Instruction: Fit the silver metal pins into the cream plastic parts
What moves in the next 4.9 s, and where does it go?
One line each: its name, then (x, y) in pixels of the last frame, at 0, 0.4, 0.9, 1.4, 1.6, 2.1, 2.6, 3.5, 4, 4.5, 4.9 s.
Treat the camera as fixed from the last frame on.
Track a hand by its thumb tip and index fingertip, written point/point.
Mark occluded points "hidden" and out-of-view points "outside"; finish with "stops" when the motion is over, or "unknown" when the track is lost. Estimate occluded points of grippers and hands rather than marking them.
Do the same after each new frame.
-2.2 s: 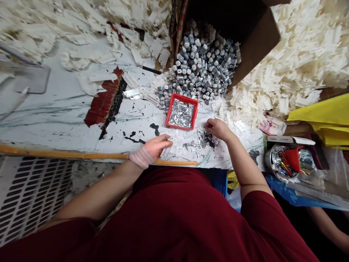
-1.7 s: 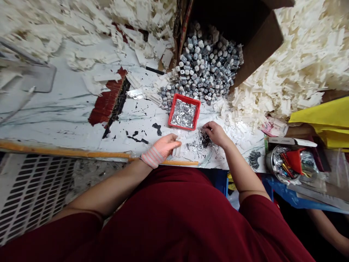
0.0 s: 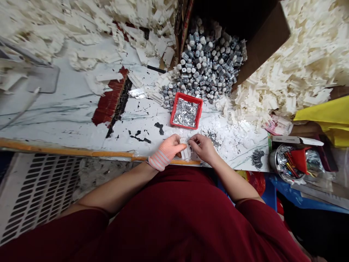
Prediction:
cream plastic housing: (185, 148) (181, 151) (183, 147) (183, 147) (184, 148) (183, 149) (186, 148) (185, 147) (189, 142) (188, 143) (184, 150)
left hand: (187, 145)/(182, 144) (185, 149)/(180, 146) (183, 144)/(179, 142) (185, 144)/(181, 142) (186, 144)/(181, 143) (186, 145)/(182, 143) (188, 145)/(184, 143) (189, 143)/(188, 140) (190, 144)/(190, 141) (188, 145)/(190, 140) (186, 148)/(184, 144)
right hand: (189, 141)/(189, 143) (190, 142)/(190, 146) (189, 139)/(187, 138) (192, 138)/(191, 139) (190, 140)/(190, 141) (199, 125)/(198, 125) (192, 140)/(192, 141) (213, 126)/(212, 127) (201, 136)/(203, 135) (190, 143)/(195, 142) (212, 103)/(210, 103)

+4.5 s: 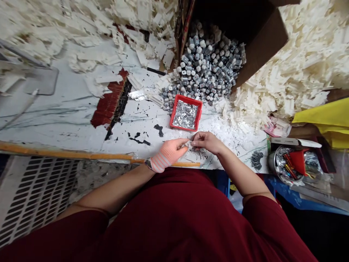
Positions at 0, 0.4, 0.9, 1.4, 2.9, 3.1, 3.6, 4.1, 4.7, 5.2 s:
cream plastic housing: (188, 145) (183, 153) (185, 146) (185, 144) (181, 142) (185, 142) (182, 140) (174, 137) (176, 141) (177, 145)
cream plastic cover plate: hidden hidden hidden hidden (185, 142) (188, 139) (184, 137) (175, 134) (179, 140) (179, 143)
left hand: (188, 147)/(190, 143) (186, 150)/(184, 147) (187, 140)/(185, 137) (187, 139)/(184, 134) (182, 140)/(182, 136) (188, 145)/(186, 137) (185, 142)/(185, 136) unknown
right hand: (190, 145)/(195, 144) (212, 105)/(210, 105) (205, 113)/(204, 116) (192, 139)/(191, 140) (188, 146)/(194, 146) (190, 140)/(194, 145) (186, 140)/(190, 140) (177, 156)/(178, 142) (177, 149)/(179, 141) (172, 160)/(181, 153)

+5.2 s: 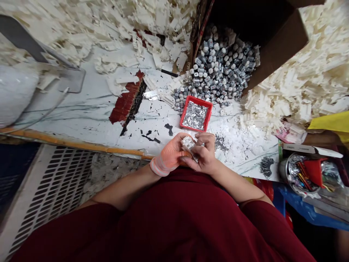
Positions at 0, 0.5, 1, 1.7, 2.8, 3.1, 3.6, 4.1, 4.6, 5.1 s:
cream plastic housing: (151, 95) (151, 95) (149, 98) (176, 146) (181, 148) (180, 148) (192, 149) stops
left hand: (195, 154)/(190, 142) (143, 110)/(141, 108) (152, 107)/(143, 93) (179, 141)/(179, 138) (186, 144)/(182, 144) (187, 144)/(184, 143) (195, 146)/(192, 143) (195, 148)/(191, 146) (194, 148)/(191, 147) (195, 146)/(191, 144)
right hand: (181, 158)/(191, 152) (203, 137)/(204, 134) (226, 136)/(226, 134) (225, 140)/(222, 137) (218, 139)/(215, 137) (217, 139)/(213, 138) (207, 136)/(206, 136) (197, 144)/(197, 143) (216, 146)/(211, 144) (198, 143)/(198, 144)

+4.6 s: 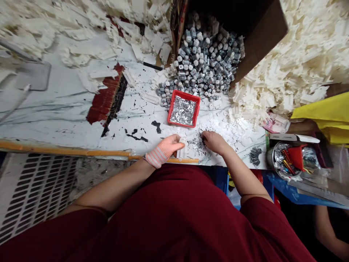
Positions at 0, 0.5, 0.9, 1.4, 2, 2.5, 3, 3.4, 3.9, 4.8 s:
left hand: (184, 144)/(181, 143) (184, 142)/(180, 140) (184, 150)/(178, 148) (179, 146)/(174, 146) (181, 145)/(177, 144) (182, 145)/(178, 144) (181, 143)/(177, 143) (181, 144)/(176, 143) (182, 144)/(177, 143) (187, 146)/(182, 144)
right hand: (207, 140)/(201, 139) (187, 138)/(187, 140) (185, 146)/(187, 149) (188, 133)/(188, 135) (186, 141)/(186, 143) (187, 139)/(186, 141) (191, 128)/(193, 129) (194, 135)/(194, 133) (190, 136)/(190, 138) (222, 122)/(224, 124)

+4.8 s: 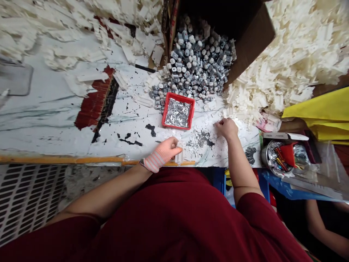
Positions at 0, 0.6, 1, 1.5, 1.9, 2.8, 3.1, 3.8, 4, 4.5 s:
cream plastic housing: (179, 152) (181, 145) (182, 146) (176, 151) (178, 144) (175, 144) stops
cream plastic cover plate: hidden hidden hidden hidden hidden hidden (206, 111) (181, 142) (181, 142) (180, 139)
left hand: (183, 149)/(178, 147) (182, 147)/(185, 142) (180, 148)/(184, 144) (178, 149)/(178, 146) (180, 139)/(178, 136) (179, 140)/(180, 136) unknown
right hand: (217, 123)/(219, 125) (184, 145)/(187, 146) (182, 145)/(186, 144) (205, 100)/(207, 97) (207, 104)/(205, 102) (212, 112)/(210, 109) (207, 112)/(207, 112) (182, 146)/(189, 145) (183, 145)/(190, 145) (183, 142)/(189, 143)

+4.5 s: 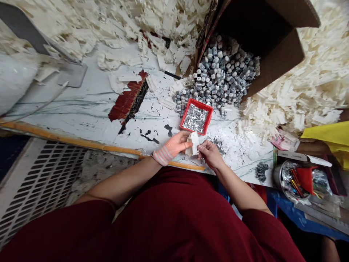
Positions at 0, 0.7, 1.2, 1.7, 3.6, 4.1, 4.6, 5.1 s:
cream plastic housing: (189, 146) (188, 146) (192, 144) (187, 138) hidden hidden hidden hidden
cream plastic housing: (151, 84) (151, 84) (151, 84) (151, 84) (145, 123) (173, 145) (178, 149) (176, 148)
cream plastic cover plate: (195, 143) (193, 144) (195, 140) (191, 136) hidden hidden hidden hidden
left hand: (194, 144)/(194, 137) (192, 144)/(193, 137) (195, 150)/(195, 139) (193, 141)/(191, 133) (149, 117)/(143, 115) (179, 142)/(175, 138) (183, 145)/(180, 142) (182, 145)/(181, 141)
right hand: (198, 146)/(203, 149) (194, 147)/(200, 150) (193, 143)/(197, 145) (187, 149)/(196, 150) (219, 139)/(216, 136) (218, 135)/(215, 132) (212, 142)/(209, 139) (210, 137)/(208, 135)

